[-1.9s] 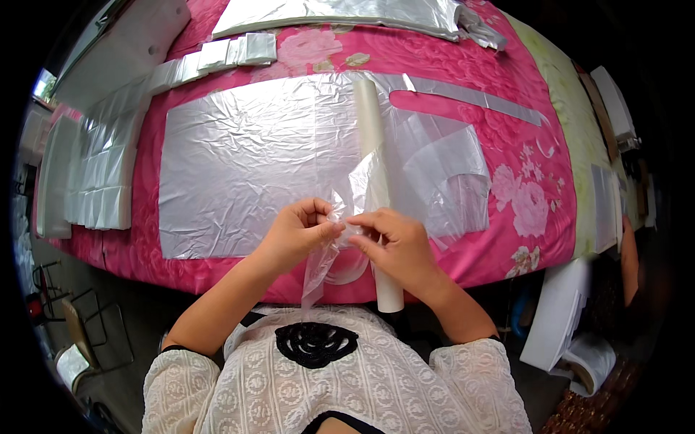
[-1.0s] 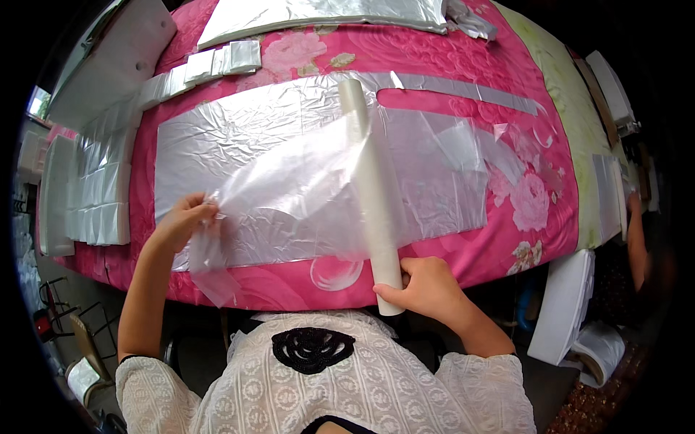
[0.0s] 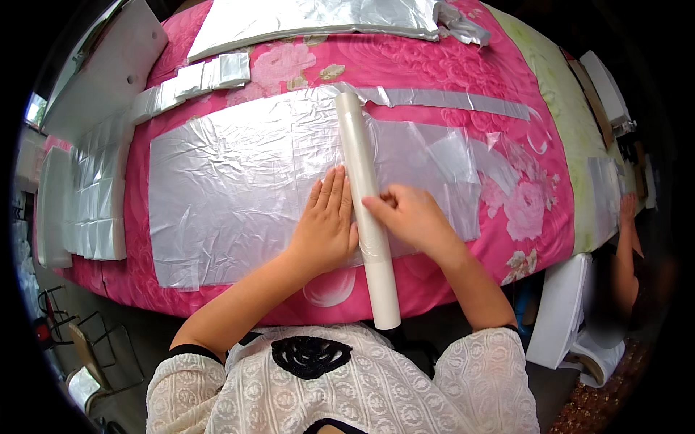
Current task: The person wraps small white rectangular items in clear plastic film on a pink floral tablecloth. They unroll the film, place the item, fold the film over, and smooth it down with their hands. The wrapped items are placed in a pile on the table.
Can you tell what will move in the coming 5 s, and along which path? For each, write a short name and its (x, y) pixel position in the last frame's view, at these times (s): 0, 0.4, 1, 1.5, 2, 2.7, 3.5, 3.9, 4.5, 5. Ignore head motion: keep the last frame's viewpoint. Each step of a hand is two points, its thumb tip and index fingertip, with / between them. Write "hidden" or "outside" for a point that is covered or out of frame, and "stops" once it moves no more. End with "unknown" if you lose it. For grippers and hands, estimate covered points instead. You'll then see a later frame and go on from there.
white plastic tube: (366, 203) (367, 197) (367, 197) (367, 197) (367, 207) (181, 233) (168, 231) (211, 222) (238, 275) (241, 274)
clear plastic bag: (280, 184) (283, 178) (280, 183) (271, 178) (266, 189) (189, 201) (177, 187) (220, 179) (256, 246) (255, 248)
left hand: (354, 222)/(344, 178) (353, 223)/(346, 179) (358, 223)/(348, 181) (364, 222)/(357, 178) (370, 229)/(358, 176) (179, 301)/(169, 277) (215, 323)/(220, 293) (223, 297)/(236, 274) (218, 338)/(253, 333) (213, 347)/(251, 338)
right hand: (366, 202)/(381, 206) (387, 74)/(375, 80) (540, 30)/(524, 26) (145, 272)/(136, 213) (378, 227)/(372, 185) (198, 270)/(183, 244) (152, 212)/(173, 187) (193, 226)/(212, 208) (300, 125)/(303, 123) (286, 153)/(292, 158)

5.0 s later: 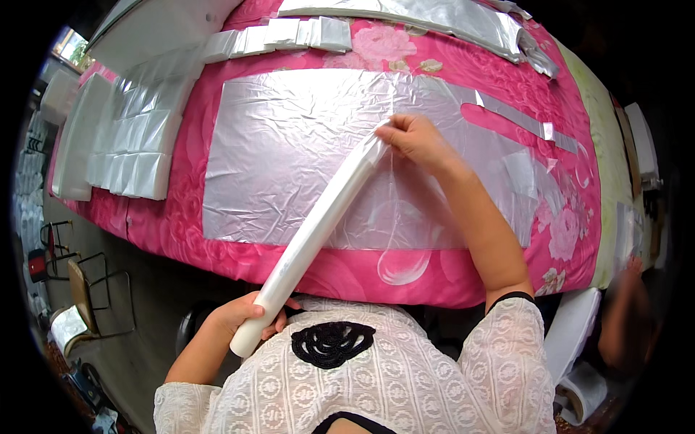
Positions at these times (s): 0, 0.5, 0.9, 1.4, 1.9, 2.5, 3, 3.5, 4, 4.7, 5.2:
white plastic tube: (313, 239) (321, 289) (361, 209) (361, 209) (476, 132) (378, 110) (379, 100) stops
clear plastic bag: (328, 215) (401, 162) (369, 170) (364, 170) (367, 175) (363, 183) (365, 192) (363, 202) (370, 154) (368, 159) (366, 213)
left hand: (259, 313)/(294, 308) (258, 331)/(267, 310) (334, 270)/(352, 238) (367, 306)/(378, 251) (363, 302)/(380, 245) (356, 301)/(376, 262) (347, 276)/(346, 266) (337, 231)/(354, 197) (369, 225)/(368, 174) (352, 199)/(358, 191) (345, 259)/(363, 226)
right hand: (380, 128)/(381, 135) (454, 91)/(453, 95) (391, 96)/(392, 99) (382, 197)/(375, 164) (478, 157)/(479, 125) (394, 124)/(381, 101) (381, 229)/(356, 202) (383, 209)/(375, 197) (382, 174)/(385, 185) (391, 180)/(378, 155) (386, 232)/(377, 224)

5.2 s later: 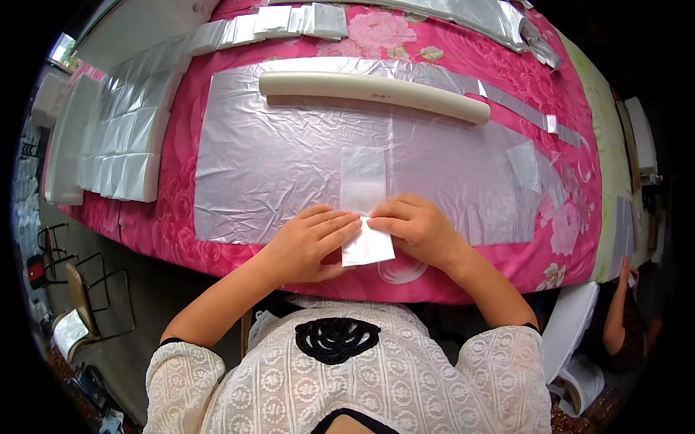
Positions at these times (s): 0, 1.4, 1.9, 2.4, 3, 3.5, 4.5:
white plastic tube: (377, 89) (377, 89) (377, 89) (377, 89) (377, 89) (377, 89) (411, 175)
clear plastic bag: (364, 208) (376, 177) (379, 115) (380, 64) (380, 24) (367, 30) (380, 29)
left hand: (344, 257)/(362, 223) (391, 218)/(366, 149) (296, 283)/(304, 270) (284, 302)/(284, 302) (284, 289)/(286, 269) (284, 285)/(289, 266) (408, 215)/(407, 151)
right hand: (385, 227)/(376, 220) (384, 190)/(394, 188) (318, 204)/(319, 159) (282, 294)/(269, 279) (385, 25)/(388, 27) (365, 46)/(391, 37) (450, 201)/(455, 167)

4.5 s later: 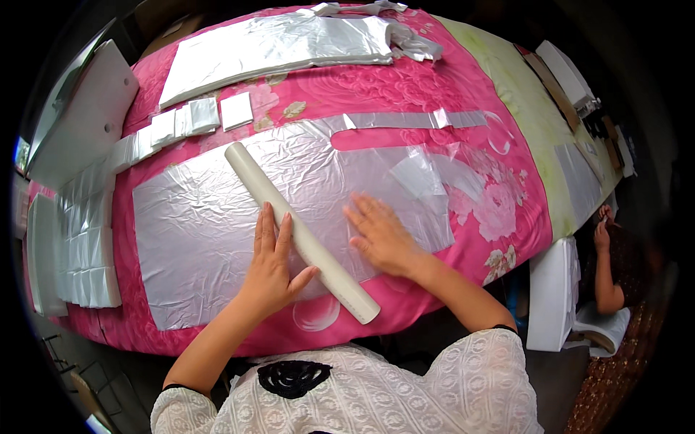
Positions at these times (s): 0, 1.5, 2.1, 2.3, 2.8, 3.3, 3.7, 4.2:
white plastic tube: (299, 233) (339, 229) (340, 230) (335, 229) (333, 226) stops
clear plastic bag: (320, 212) (270, 233) (255, 240) (255, 240) (252, 225) (252, 226) (248, 227) (235, 219)
left hand: (312, 268)/(287, 215) (191, 258)/(194, 257) (188, 236)/(185, 214) (303, 250)/(304, 212) (323, 249)/(312, 208) (328, 248)/(315, 209) unknown
right hand: (352, 240)/(348, 207) (355, 320)/(380, 281) (359, 317)/(379, 291) (358, 318)/(378, 292) (316, 172)/(325, 177) (468, 81)/(453, 79) (361, 24)/(349, 22) (131, 355)/(98, 287)

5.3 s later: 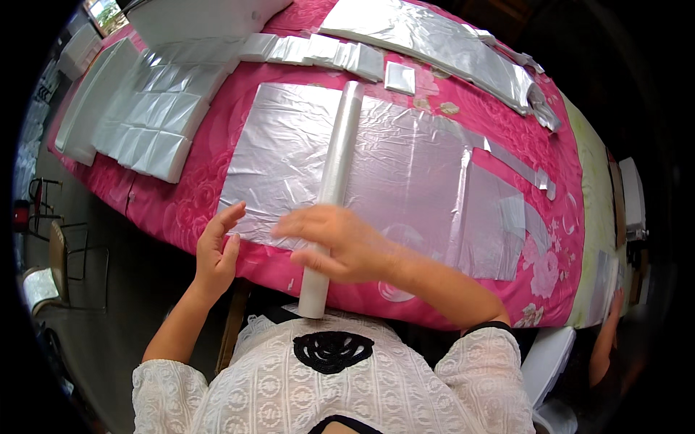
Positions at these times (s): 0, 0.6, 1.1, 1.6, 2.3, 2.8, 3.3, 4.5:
white plastic tube: (330, 195) (245, 187) (264, 180) (289, 194) (311, 227) (313, 249) (304, 277) (365, 231)
clear plastic bag: (337, 168) (244, 149) (259, 146) (291, 158) (328, 205) (334, 227) (412, 187) (391, 183)
left hand: (237, 237)/(241, 206) (256, 280)/(237, 245) (265, 287)/(279, 264) (287, 286)/(300, 272) (273, 278)/(299, 282) (285, 316)/(286, 303) (261, 326)/(269, 314) (345, 304)/(367, 260)
right hand: (293, 266)/(279, 241) (233, 174)/(246, 135) (242, 162)/(257, 141) (270, 172)/(280, 160) (349, 146)/(348, 145) (379, 160)/(380, 168) (466, 142)/(465, 148) (420, 123)/(431, 111)

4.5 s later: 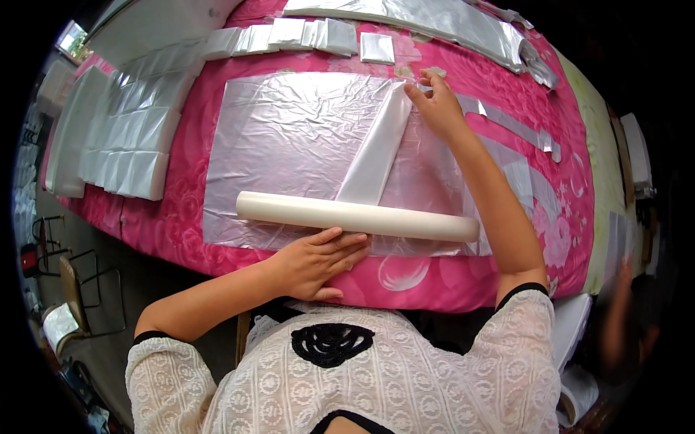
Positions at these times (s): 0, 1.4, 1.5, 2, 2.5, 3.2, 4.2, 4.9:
white plastic tube: (358, 218) (373, 107) (373, 116) stops
clear plastic bag: (372, 168) (367, 190) (365, 194) (366, 205) (371, 170) (368, 162) (367, 220) (362, 197)
left hand: (346, 298)/(365, 249) (364, 306)/(381, 266) (353, 303)/(372, 274) (351, 282)/(360, 255) (346, 210)/(345, 181) (370, 241)/(367, 193) (352, 270)/(367, 234) (344, 210)/(328, 164)
right hand: (402, 93)/(414, 78) (389, 120)/(377, 95) (389, 134)/(375, 109) (382, 235)/(370, 218) (384, 203)/(383, 202) (385, 206)/(376, 178) (390, 239)/(382, 231) (375, 197)/(386, 213)

